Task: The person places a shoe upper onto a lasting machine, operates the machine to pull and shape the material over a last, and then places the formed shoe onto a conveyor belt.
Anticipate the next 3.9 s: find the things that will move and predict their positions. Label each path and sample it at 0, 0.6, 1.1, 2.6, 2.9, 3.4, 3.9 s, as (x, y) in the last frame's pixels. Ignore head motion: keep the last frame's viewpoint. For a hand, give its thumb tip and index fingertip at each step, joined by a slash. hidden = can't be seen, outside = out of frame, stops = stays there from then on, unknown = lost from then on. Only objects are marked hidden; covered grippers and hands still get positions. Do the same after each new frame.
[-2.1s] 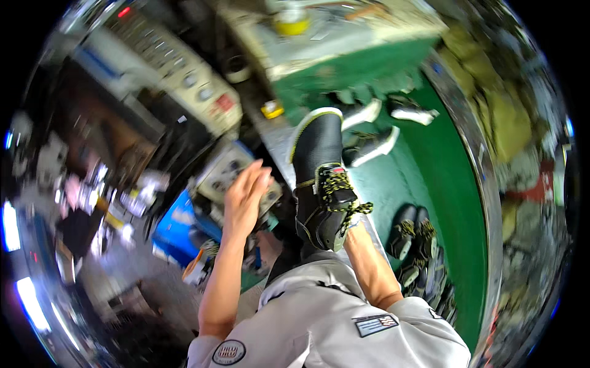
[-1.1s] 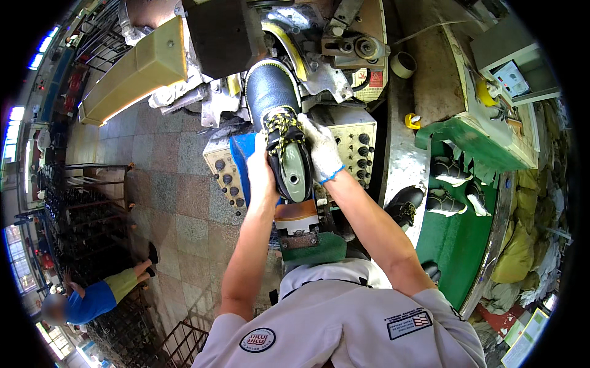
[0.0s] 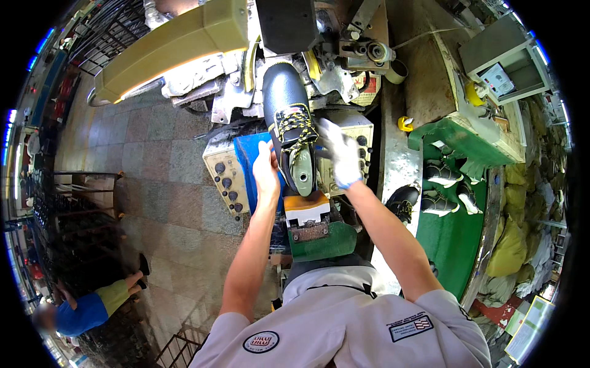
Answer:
black shoe with yellow laces: (290, 127) (298, 149) (298, 149) (268, 139) hidden hidden hidden
black shoe with yellow laces: hidden (283, 210) (301, 225) (431, 256) stops
black shoe with yellow laces: (439, 204) (439, 204) (439, 204) (422, 191) (347, 173) (293, 130) (291, 128)
left hand: (269, 144)/(279, 141) (292, 218)/(283, 210) (286, 258)/(297, 239) (268, 182)/(256, 160) (318, 166)/(307, 152) (271, 137)/(267, 129) (268, 132)/(286, 130)
right hand: (337, 129)/(329, 122) (399, 187)/(389, 179) (378, 230)/(340, 192) (437, 196)/(428, 185) (371, 168)/(351, 161) (316, 120)/(305, 115) (314, 118)/(301, 120)

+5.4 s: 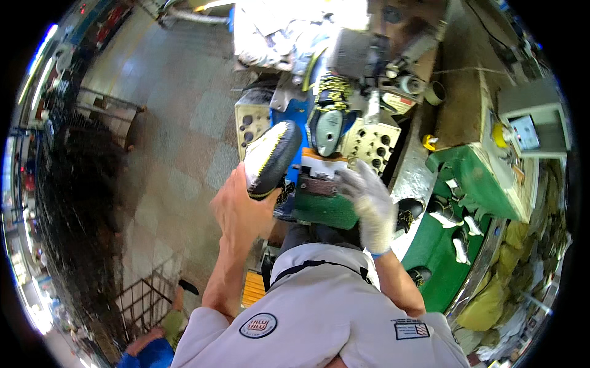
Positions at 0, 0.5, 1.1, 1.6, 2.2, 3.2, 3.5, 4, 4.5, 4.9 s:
black shoe with yellow laces: (272, 160) (393, 219) (413, 285) stops
black shoe with yellow laces: (329, 112) (329, 112) (329, 112) (329, 112) hidden hidden hidden hidden (298, 163) (305, 153)
black shoe with yellow laces: (443, 213) (443, 213) (443, 213) (444, 208) (373, 150) (328, 92) (328, 93) (332, 99) stops
left hand: (279, 191)/(256, 166) (424, 200)/(418, 193) (401, 230)/(395, 221) (386, 229)/(382, 222) (346, 121)/(342, 117) (303, 86)/(323, 101) (306, 91)/(322, 101) (301, 146)/(294, 138) (299, 183)/(290, 171) (301, 199)/(274, 162)
right hand: (362, 190)/(363, 165) (440, 222)/(434, 197) (431, 256)/(427, 265) (440, 212)/(437, 208) (390, 153)/(372, 142) (347, 93)/(336, 91) (344, 98)/(333, 99) (391, 147)/(378, 133) (402, 173)/(394, 165) (361, 178)/(348, 146)

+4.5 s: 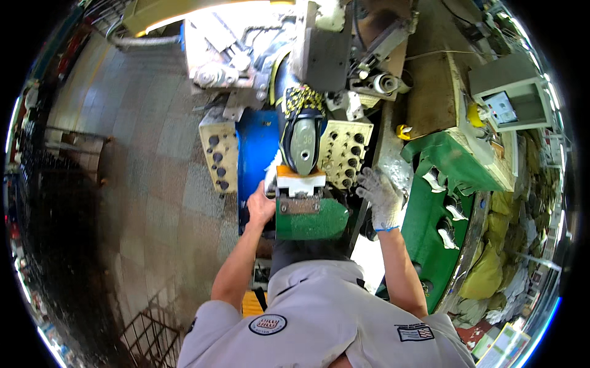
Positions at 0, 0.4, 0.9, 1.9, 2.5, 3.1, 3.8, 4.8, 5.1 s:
black shoe with yellow laces: (272, 177) (275, 180) (398, 237) (409, 256) (403, 254) (387, 254) (385, 253) (395, 251) (403, 289)
left hand: (277, 196)/(265, 185) (284, 230)/(249, 198) (432, 212)/(431, 183) (451, 232)/(441, 231) (441, 227)/(432, 224) (427, 242)/(424, 236) (423, 244)/(420, 236) (430, 250)/(427, 242) (413, 254)/(407, 247)
right hand: (383, 176)/(373, 167) (347, 206)/(326, 166) (419, 221)/(398, 202) (435, 216)/(422, 206) (424, 241)/(411, 229) (403, 265)/(398, 244) (416, 250)/(405, 241) (433, 250)/(425, 241) (435, 278)/(422, 280)

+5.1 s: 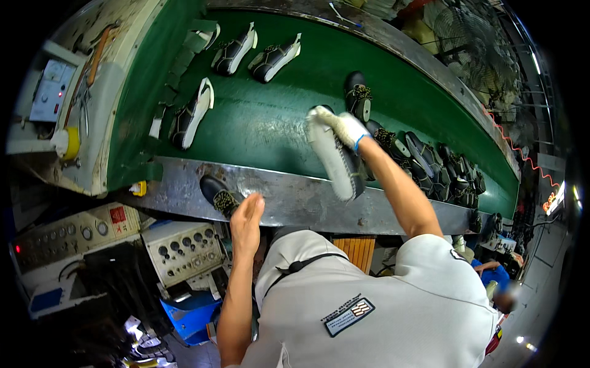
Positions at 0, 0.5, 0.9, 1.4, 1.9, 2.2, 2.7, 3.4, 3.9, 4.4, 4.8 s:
black shoe with yellow laces: (336, 155) (337, 146) (339, 141) stops
black shoe with yellow laces: (275, 59) (279, 61) (238, 108) (174, 329) (171, 356) (163, 356) (165, 354) (163, 357) (164, 352) stops
left hand: (262, 200)/(258, 194) (237, 246)/(238, 245) (208, 257)/(209, 252) (156, 320)/(162, 315) (167, 352)/(162, 350) (165, 354)/(158, 350) (166, 352)/(164, 339) (169, 351)/(166, 337) (171, 348)/(166, 335) (224, 318)/(226, 319) (233, 304)/(234, 307)
right hand: (319, 115)/(323, 132) (275, 59)/(291, 67) (259, 115)/(244, 116) (172, 306)/(173, 301) (161, 339)/(163, 335) (155, 339)/(155, 333) (155, 335)/(155, 328) (150, 336)/(155, 334) (156, 329)/(161, 326) (166, 291)/(165, 284) (182, 290)/(179, 281)

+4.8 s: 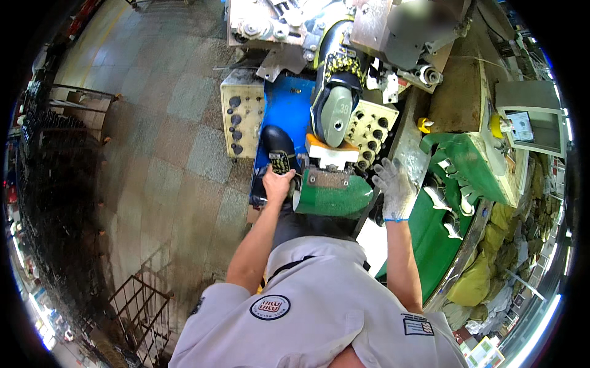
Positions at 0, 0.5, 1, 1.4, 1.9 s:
black shoe with yellow laces: (279, 155) (318, 203) (444, 240) (429, 260) (422, 271)
left hand: (290, 171)/(278, 166) (283, 213)/(295, 190) (444, 203)/(437, 199) (430, 228)/(421, 218) (388, 215)/(380, 211)
right hand: (402, 169)/(393, 158) (394, 184)/(366, 149) (437, 229)/(439, 197) (434, 245)/(429, 232) (430, 191)/(425, 199)

